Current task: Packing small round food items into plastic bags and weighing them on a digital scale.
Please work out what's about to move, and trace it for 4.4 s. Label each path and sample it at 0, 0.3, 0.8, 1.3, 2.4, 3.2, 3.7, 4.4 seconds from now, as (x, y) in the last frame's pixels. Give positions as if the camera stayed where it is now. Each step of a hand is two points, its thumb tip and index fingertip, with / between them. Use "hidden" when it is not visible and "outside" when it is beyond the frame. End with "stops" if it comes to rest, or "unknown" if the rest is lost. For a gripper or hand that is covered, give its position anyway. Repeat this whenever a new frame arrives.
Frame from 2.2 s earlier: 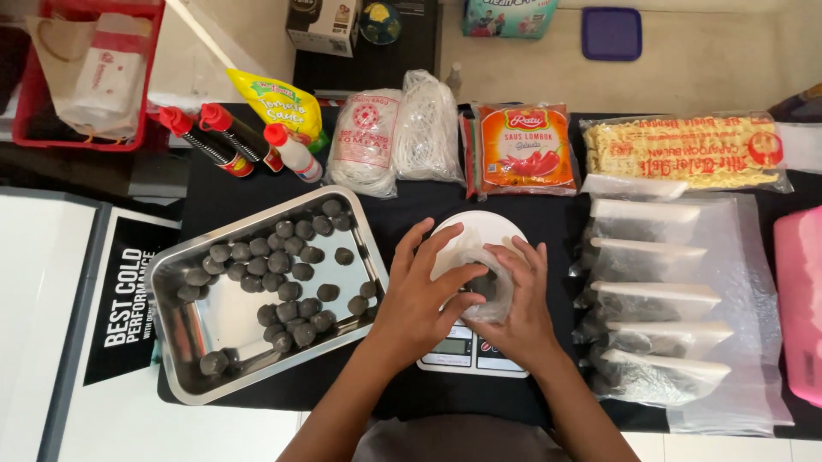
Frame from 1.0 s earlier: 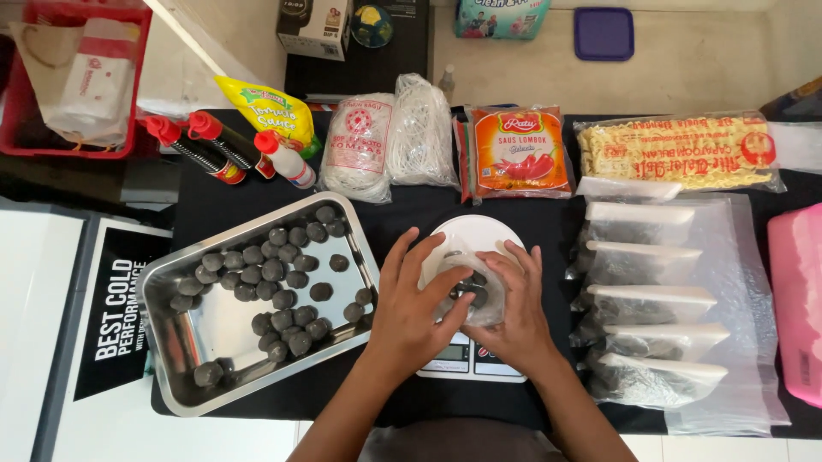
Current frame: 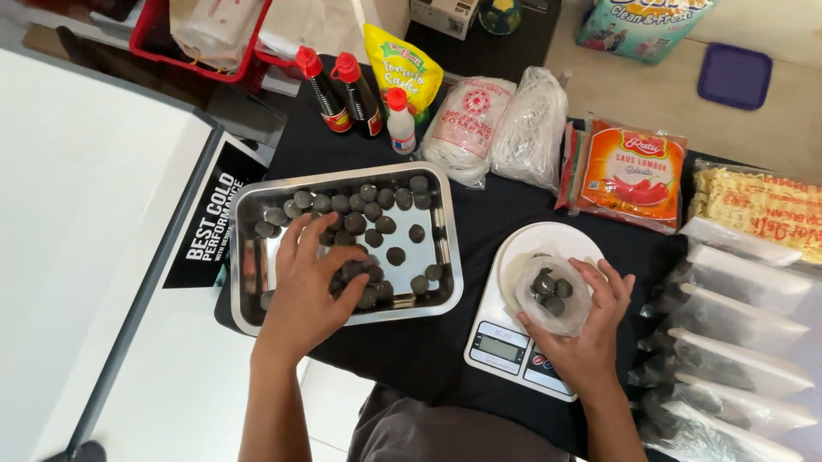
dark round food ball: hidden (370, 297) (382, 261) (513, 289) (548, 296) hidden hidden hidden
dark round food ball: (416, 234) (416, 234) (416, 234) (416, 234) (416, 234) (416, 234) (416, 234) (439, 228)
left hand: (361, 277)/(363, 261) (368, 305)/(365, 290) (380, 272)/(375, 255) (510, 298)/(508, 273) (550, 309)/(553, 283) (466, 249)/(462, 230) (413, 244)/(410, 222) (435, 238)/(429, 220)

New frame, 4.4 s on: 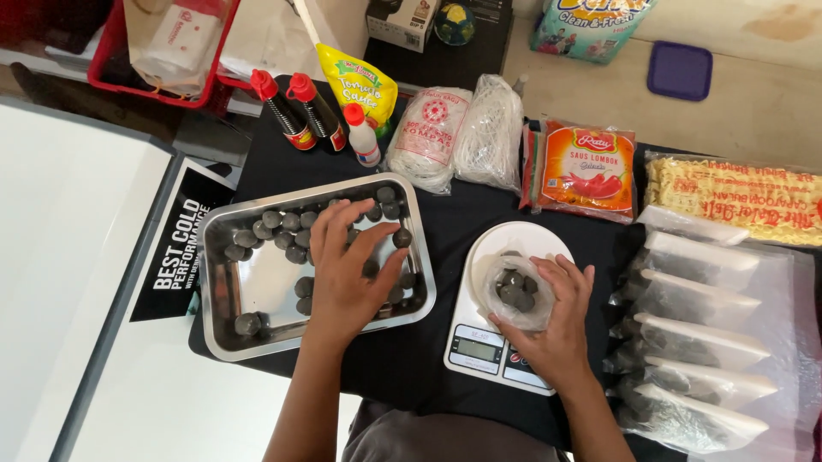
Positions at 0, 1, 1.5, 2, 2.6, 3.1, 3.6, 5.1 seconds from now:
dark round food ball: (402, 237) (527, 298) hidden hidden hidden hidden hidden hidden
left hand: (402, 248)/(394, 230) (540, 311)/(537, 288) (365, 232)/(346, 206) (385, 257)/(357, 226) (341, 282)/(308, 269) (375, 251)/(369, 228) (383, 256)/(363, 210) (487, 297)/(485, 271)

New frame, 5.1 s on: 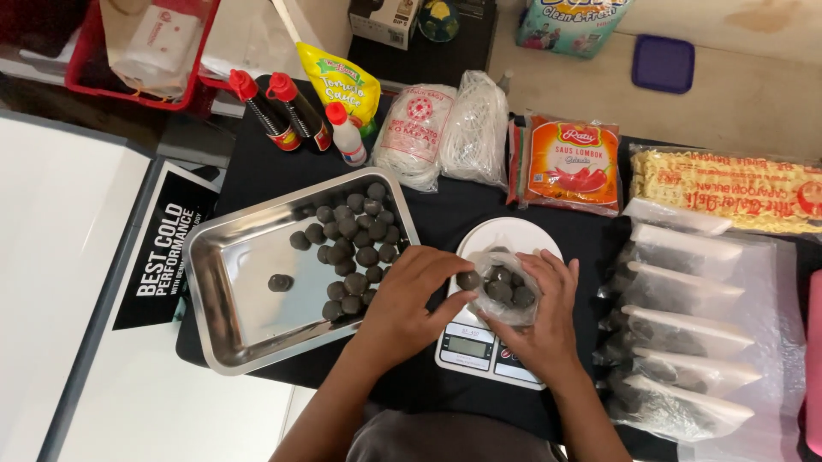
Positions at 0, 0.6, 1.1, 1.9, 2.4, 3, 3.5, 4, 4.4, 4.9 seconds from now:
dark round food ball: (467, 278) (499, 294) (502, 293) hidden hidden hidden hidden hidden hidden hidden
left hand: (474, 294)/(471, 268) (499, 311)/(503, 281) (501, 305)/(506, 278) (489, 291)/(501, 269) (486, 284)/(499, 246) (490, 291)/(503, 244) (480, 287)/(492, 242) (474, 298)/(495, 257) (479, 308)/(500, 264) (468, 287)/(479, 262)
right hand: (481, 314)/(521, 267) (488, 311)/(519, 268) (489, 312)/(520, 267) (478, 316)/(520, 268) (474, 319)/(522, 268) (498, 309)/(522, 260) (477, 321)/(519, 264) (518, 297)/(516, 289) (541, 288)/(541, 290) (541, 331)/(533, 274)

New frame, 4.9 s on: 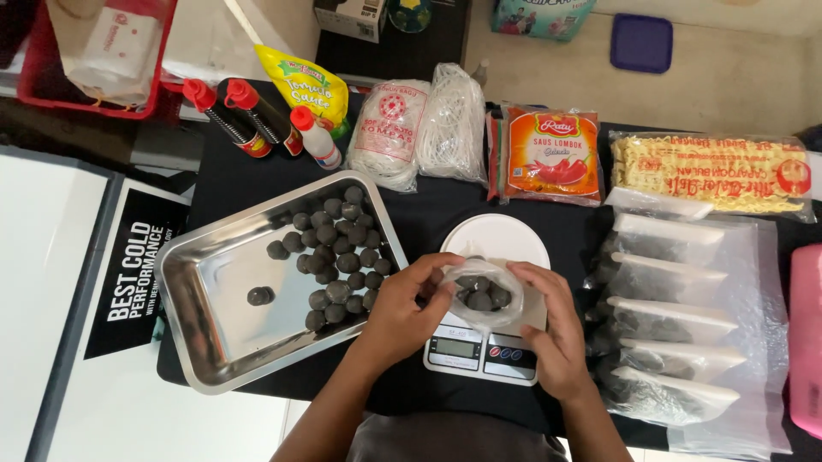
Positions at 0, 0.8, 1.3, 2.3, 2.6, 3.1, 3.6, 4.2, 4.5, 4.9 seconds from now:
clear plastic bag of dark balls: (485, 294) (511, 289) (515, 291) (529, 285) (523, 285) (521, 278) (518, 282) (490, 286) (502, 282) (498, 289)
left hand: (451, 289)/(461, 263) (475, 310)/(479, 262) (477, 318)/(477, 264) (480, 314)/(488, 270) (507, 308)/(519, 284) (515, 315)/(521, 304) (485, 311)/(467, 249) (472, 286)/(482, 249) (466, 284)/(493, 245) (489, 289)/(482, 244)
right hand: (526, 329)/(516, 273) (558, 274)/(519, 267) (559, 267)/(513, 286) (551, 273)/(516, 261) (564, 263)/(515, 257) (574, 268)/(524, 264) (574, 277)/(539, 246) (491, 325)/(499, 261) (529, 285)/(525, 256) (527, 294)/(527, 268)

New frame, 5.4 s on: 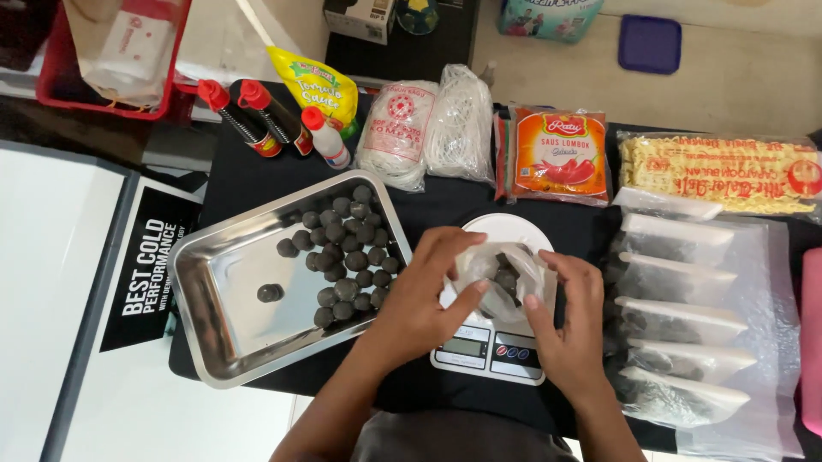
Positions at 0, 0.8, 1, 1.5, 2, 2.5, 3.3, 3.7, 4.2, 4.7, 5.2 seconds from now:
dark round food ball: hidden hidden hidden (351, 249) (436, 272) (503, 302) (505, 302) (509, 297) hidden hidden hidden
left hand: (482, 287)/(485, 241) (331, 271)/(337, 244) (313, 289)/(326, 245) (365, 252)/(358, 247) (441, 285)/(452, 260) (497, 311)/(514, 288) (510, 318)/(518, 293) (515, 310)/(516, 286) (511, 313)/(521, 280) (504, 310)/(505, 281) (493, 306)/(515, 274)
right hand: (533, 296)/(541, 257) (563, 300)/(539, 284) (565, 308)/(538, 277) (517, 320)/(523, 275) (502, 328)/(523, 277) (513, 317)/(511, 311) (496, 321)/(515, 264) (495, 319)/(510, 269) (502, 316)/(509, 269) (492, 320)/(509, 272) (495, 319)/(519, 269)

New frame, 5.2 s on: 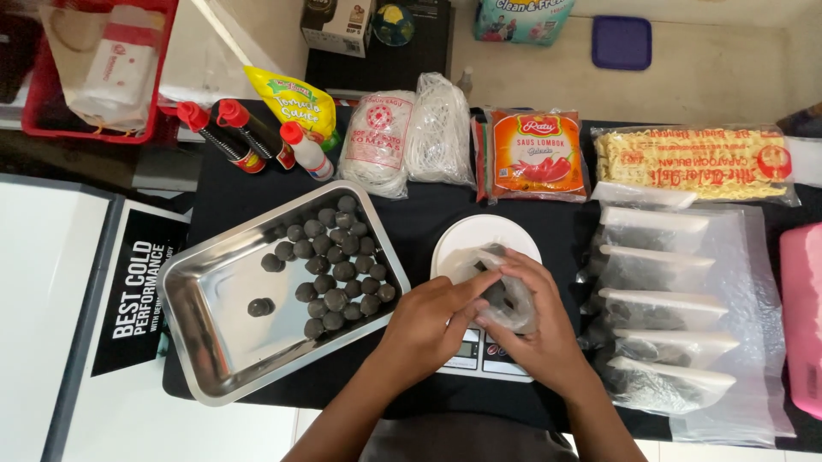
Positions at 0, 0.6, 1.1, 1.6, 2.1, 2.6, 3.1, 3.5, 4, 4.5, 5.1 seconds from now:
left hand: (478, 306)/(496, 272) (477, 309)/(487, 282) (477, 309)/(480, 295) (471, 305)/(474, 295) (473, 308)/(475, 292) (471, 307)/(475, 291) (469, 306)/(475, 293) (472, 313)/(479, 306) (473, 328)/(473, 253) (487, 319)/(480, 277) (471, 274)/(487, 259)
right hand: (480, 318)/(500, 267) (484, 319)/(494, 279) (485, 320)/(498, 283) (486, 320)/(494, 290) (484, 320)/(491, 289) (481, 320)/(489, 287) (480, 320)/(488, 287) (474, 330)/(498, 289) (514, 316)/(543, 295) (561, 320)/(537, 232) (527, 293)/(521, 246)

